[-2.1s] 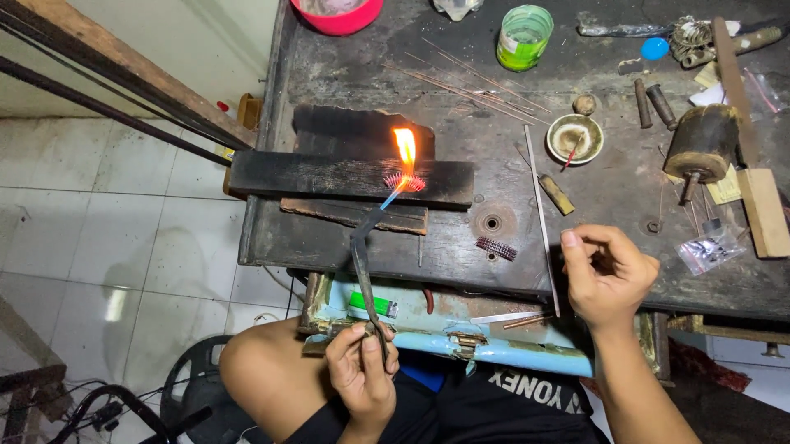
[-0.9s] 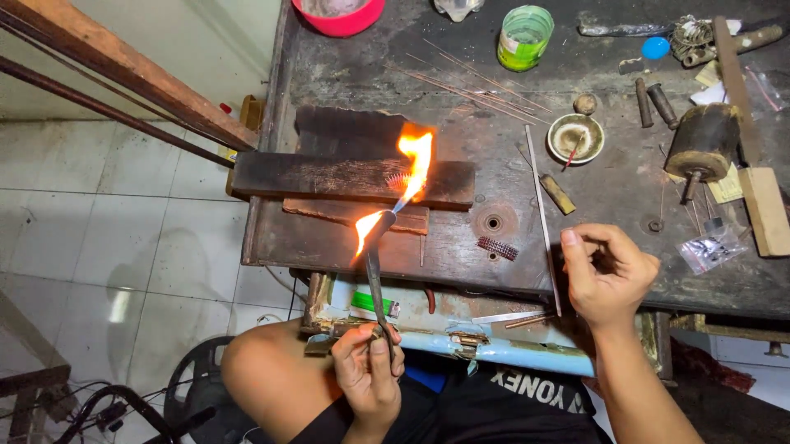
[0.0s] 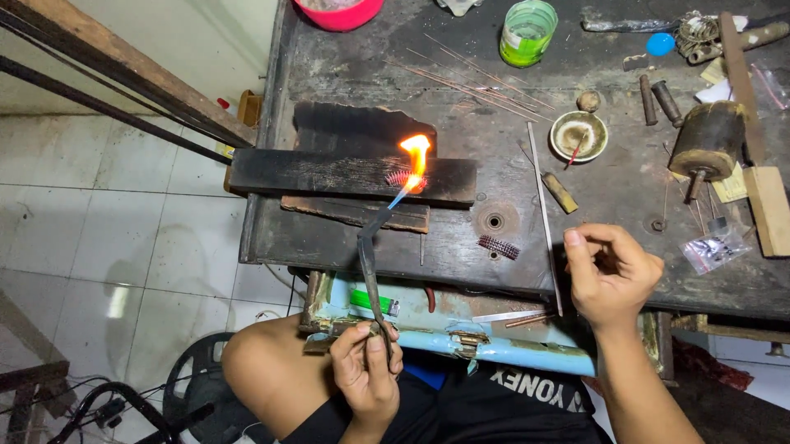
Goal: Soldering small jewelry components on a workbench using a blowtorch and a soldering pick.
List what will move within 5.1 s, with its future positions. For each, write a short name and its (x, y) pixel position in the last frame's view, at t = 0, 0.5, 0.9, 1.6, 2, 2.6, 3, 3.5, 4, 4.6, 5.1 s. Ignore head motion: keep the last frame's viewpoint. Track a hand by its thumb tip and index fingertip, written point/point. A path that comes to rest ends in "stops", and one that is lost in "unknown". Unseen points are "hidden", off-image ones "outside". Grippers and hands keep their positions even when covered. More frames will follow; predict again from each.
gas blowtorch with bent nozzle: (368, 271) (373, 274) (372, 274) (353, 278) (361, 277) (367, 278) (364, 278) (288, 258) (296, 253) (349, 277) (356, 275)
wooden-handled soldering pick: (554, 186) (554, 186) (554, 186) (554, 186) (561, 189) (590, 191) (592, 187) (545, 202) (510, 210) (471, 183) (465, 187)
left hand: (376, 342)/(369, 332) (378, 344)/(370, 333) (377, 343)/(371, 332) (364, 342)/(355, 333) (367, 344)/(360, 332) (375, 345)/(365, 335) (373, 346)/(364, 336) (280, 311)/(278, 299) (287, 305)/(281, 293) (353, 347)/(345, 336) (360, 348)/(352, 334)
right hand: (574, 230)/(573, 235) (573, 230)/(573, 237) (574, 230)/(573, 238) (574, 216)/(581, 201) (587, 213)/(588, 196) (616, 212)/(614, 206) (603, 203)/(614, 209) (571, 220)/(590, 215) (549, 212)/(548, 210) (497, 191)/(501, 184) (488, 196)/(493, 185)

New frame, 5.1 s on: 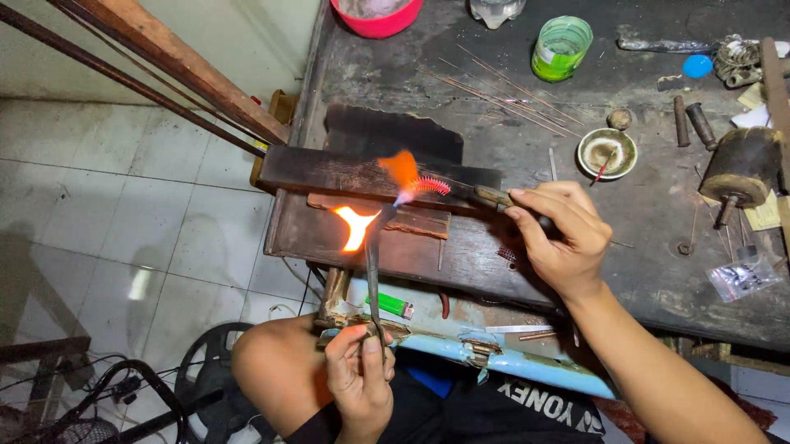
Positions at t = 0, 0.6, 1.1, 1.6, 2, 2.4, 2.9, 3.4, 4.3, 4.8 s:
gas blowtorch with bent nozzle: (373, 274) (373, 272) (374, 272) (377, 273) (390, 274) (395, 279) (299, 236) (279, 187) (344, 201) (387, 254)
wooden-handled soldering pick: (488, 195) (487, 194) (488, 193) (489, 193) (494, 189) (499, 186) (511, 185) (516, 195) (513, 201) (506, 198)
left hand: (372, 346)/(365, 332) (373, 341)/(367, 328) (373, 340)/(366, 328) (375, 342)/(366, 328) (388, 346)/(382, 336) (392, 348)/(385, 338) (278, 267)/(276, 258) (248, 202)/(252, 190) (298, 247)/(303, 229) (361, 336)/(355, 318)
right hand: (510, 205)/(516, 195) (510, 202)/(516, 194) (511, 201)/(517, 193) (510, 201)/(517, 194) (517, 197)/(522, 191) (521, 196)/(526, 190) (538, 194)/(543, 188) (541, 205)/(544, 198) (535, 209)/(536, 203) (528, 206)/(534, 198)

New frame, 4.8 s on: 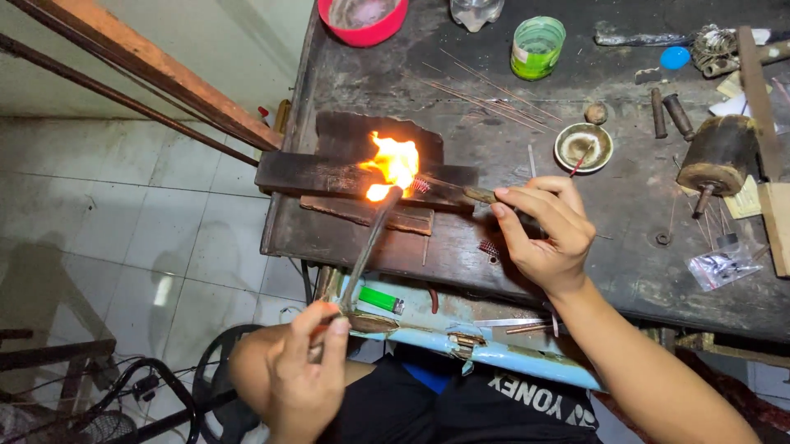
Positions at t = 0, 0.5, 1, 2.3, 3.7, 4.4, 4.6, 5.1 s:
gas blowtorch with bent nozzle: (367, 250) (363, 263) (334, 231) (385, 252) (374, 274) (373, 271) (372, 270) (363, 274)
left hand: (341, 328)/(336, 310) (352, 336)/(346, 320) (309, 290)/(306, 275) (363, 331)/(355, 311) (376, 338)/(368, 327) (376, 338)/(367, 326) (375, 338)/(367, 327) (371, 341)/(362, 332)

